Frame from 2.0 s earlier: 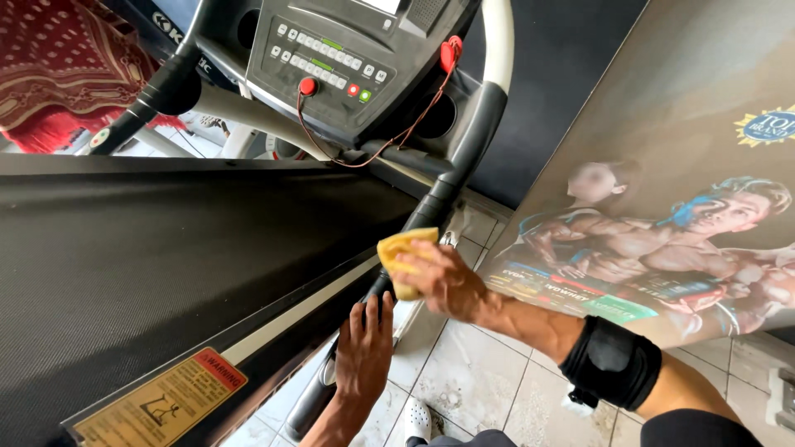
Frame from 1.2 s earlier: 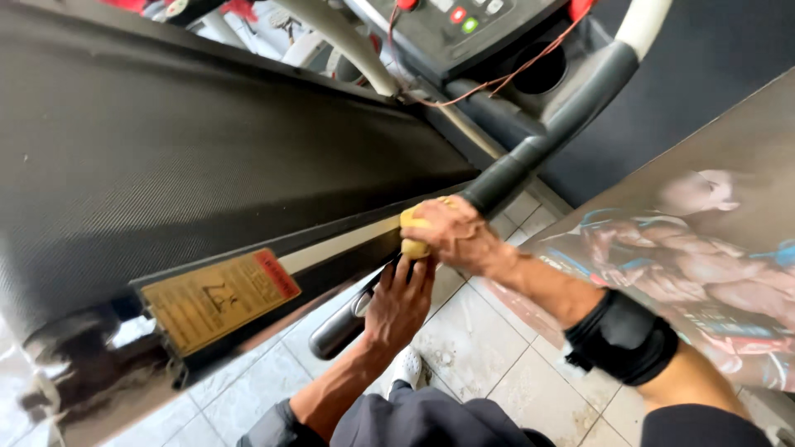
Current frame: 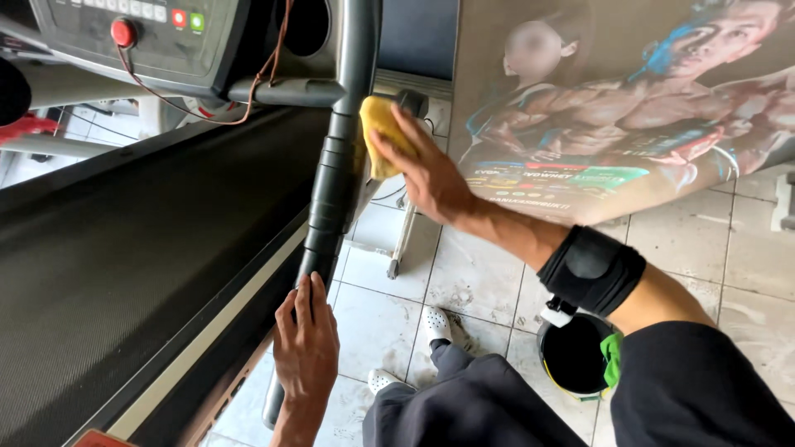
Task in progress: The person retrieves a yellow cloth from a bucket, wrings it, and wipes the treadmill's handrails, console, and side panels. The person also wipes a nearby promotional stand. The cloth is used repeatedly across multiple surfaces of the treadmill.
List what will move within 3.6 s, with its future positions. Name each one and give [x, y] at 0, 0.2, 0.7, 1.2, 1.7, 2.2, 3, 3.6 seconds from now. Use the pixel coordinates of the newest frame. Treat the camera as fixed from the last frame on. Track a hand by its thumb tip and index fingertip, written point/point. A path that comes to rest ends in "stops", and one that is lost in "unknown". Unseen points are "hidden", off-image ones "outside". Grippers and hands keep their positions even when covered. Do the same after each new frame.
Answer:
yellow cloth: [384, 134] [361, 39] [338, 24] [329, 4] [321, 56] [345, 98] [434, 374] [488, 292]
left hand: [326, 308]/[313, 278] [323, 307]/[312, 278] [315, 321]/[303, 283] [317, 310]/[302, 281] [318, 306]/[304, 278] [323, 307]/[311, 278] [431, 370]/[424, 322] [478, 248]/[483, 233]
right hand: [414, 156]/[374, 131] [388, 64]/[349, 31] [338, 72]/[327, 60] [316, 46]/[319, 32] [315, 77]/[304, 65] [350, 131]/[333, 122] [435, 378]/[442, 352] [683, 286]/[679, 256]

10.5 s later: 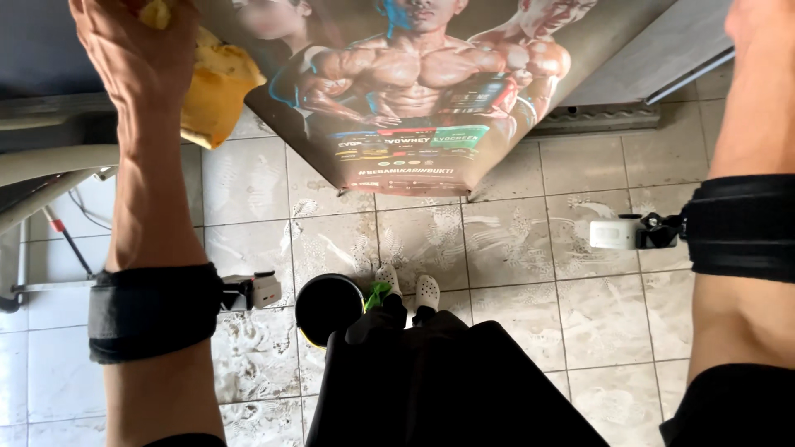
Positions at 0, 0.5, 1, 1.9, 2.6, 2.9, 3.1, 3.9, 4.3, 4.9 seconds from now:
yellow cloth: [214, 84] [218, 81] [248, 118] [166, 420] outside outside outside outside outside outside
promotional banner stand with bodybuilders: [410, 75] [412, 83] [398, 94] [398, 94] [398, 94] [398, 94] [398, 94] hidden hidden hidden
left hand: [177, 12]/outside [206, 1]/[174, 4] [229, 48]/[221, 41] [152, 433]/[114, 413] outside outside outside outside outside outside

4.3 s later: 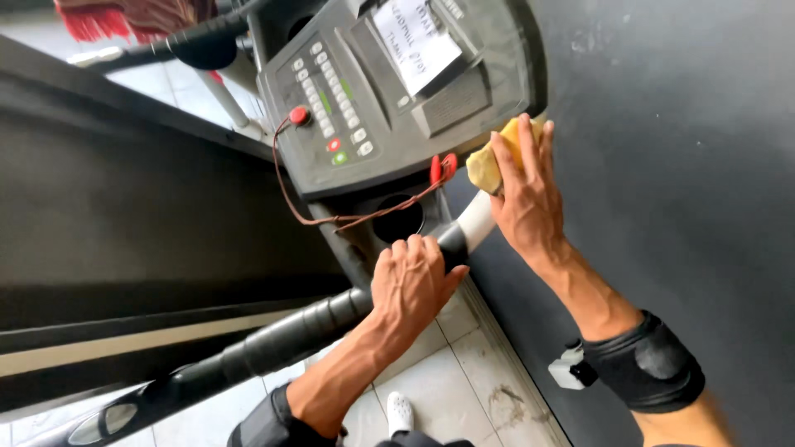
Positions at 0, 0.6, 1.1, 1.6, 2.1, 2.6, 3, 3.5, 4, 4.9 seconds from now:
yellow cloth: [499, 155] [493, 18] [519, 105] [504, 92] [532, 65] [464, 83] [468, 112] [495, 135] [492, 17] outside
left hand: [461, 273]/[428, 255] [478, 248]/[443, 240] [478, 250]/[442, 250] [477, 249]/[443, 249] [475, 244]/[444, 242] [478, 240]/[453, 240] [476, 248]/[449, 240] [474, 246]/[450, 236] [524, 182]/[495, 141] [527, 150]/[532, 113]
right hand: [492, 186]/[498, 133] [486, 43]/outside [523, 143]/[488, 112] [492, 136]/[481, 91] [528, 89]/[517, 61] [451, 133]/[433, 95] [482, 154]/[440, 122] [506, 174]/[475, 144] [489, 58]/[472, 26] [465, 22]/outside

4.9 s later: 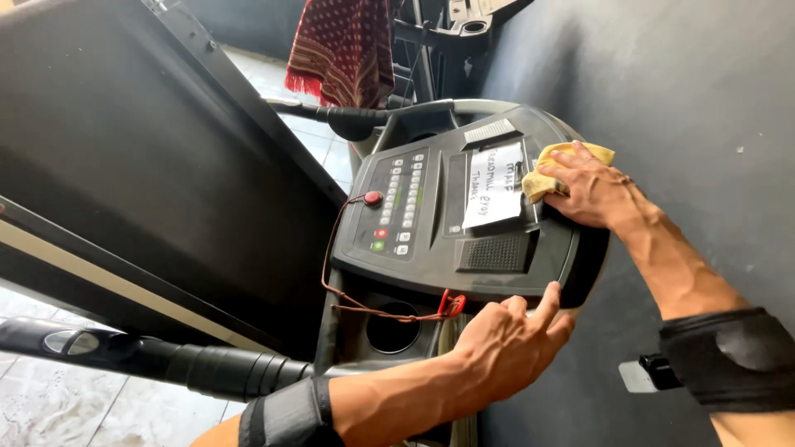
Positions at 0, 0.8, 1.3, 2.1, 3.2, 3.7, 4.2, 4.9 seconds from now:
yellow cloth: [562, 169] [527, 129] [589, 180] [549, 126] [611, 226] [600, 218] [576, 323] [626, 297]
left hand: [539, 346]/[559, 312] [568, 313]/[593, 283] [586, 317]/[592, 290] [578, 303]/[596, 280] [577, 321]/[590, 280] [539, 292]/[573, 278] [529, 267]/[543, 283] [539, 286]/[560, 266]
right hand: [546, 200]/[539, 167] [520, 149]/[514, 128] [593, 220]/[578, 171] [554, 145]/[540, 123] [607, 272]/[606, 206] [585, 244]/[602, 205] [564, 364]/[584, 309] [630, 321]/[627, 289]

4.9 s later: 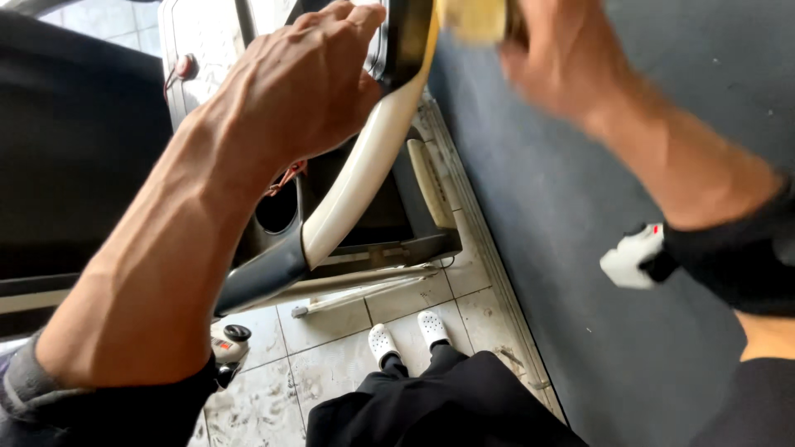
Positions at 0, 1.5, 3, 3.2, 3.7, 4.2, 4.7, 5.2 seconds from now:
yellow cloth: [472, 19] [433, 150] [336, 243] [304, 261] [202, 285] [214, 279] [79, 348] outside
left hand: [354, 70]/[372, 23] [323, 131]/[338, 107] [224, 268]/[230, 284] [215, 269]/[218, 287] [140, 319]/[139, 327] [133, 381]/[140, 397] [64, 409]/[13, 364] outside
right hand: [492, 52]/[466, 5] [448, 168]/[436, 122] [357, 284]/[308, 262] [330, 299]/[278, 284] [230, 318]/[188, 315] [244, 305]/[204, 298] [112, 361]/[48, 354] outside

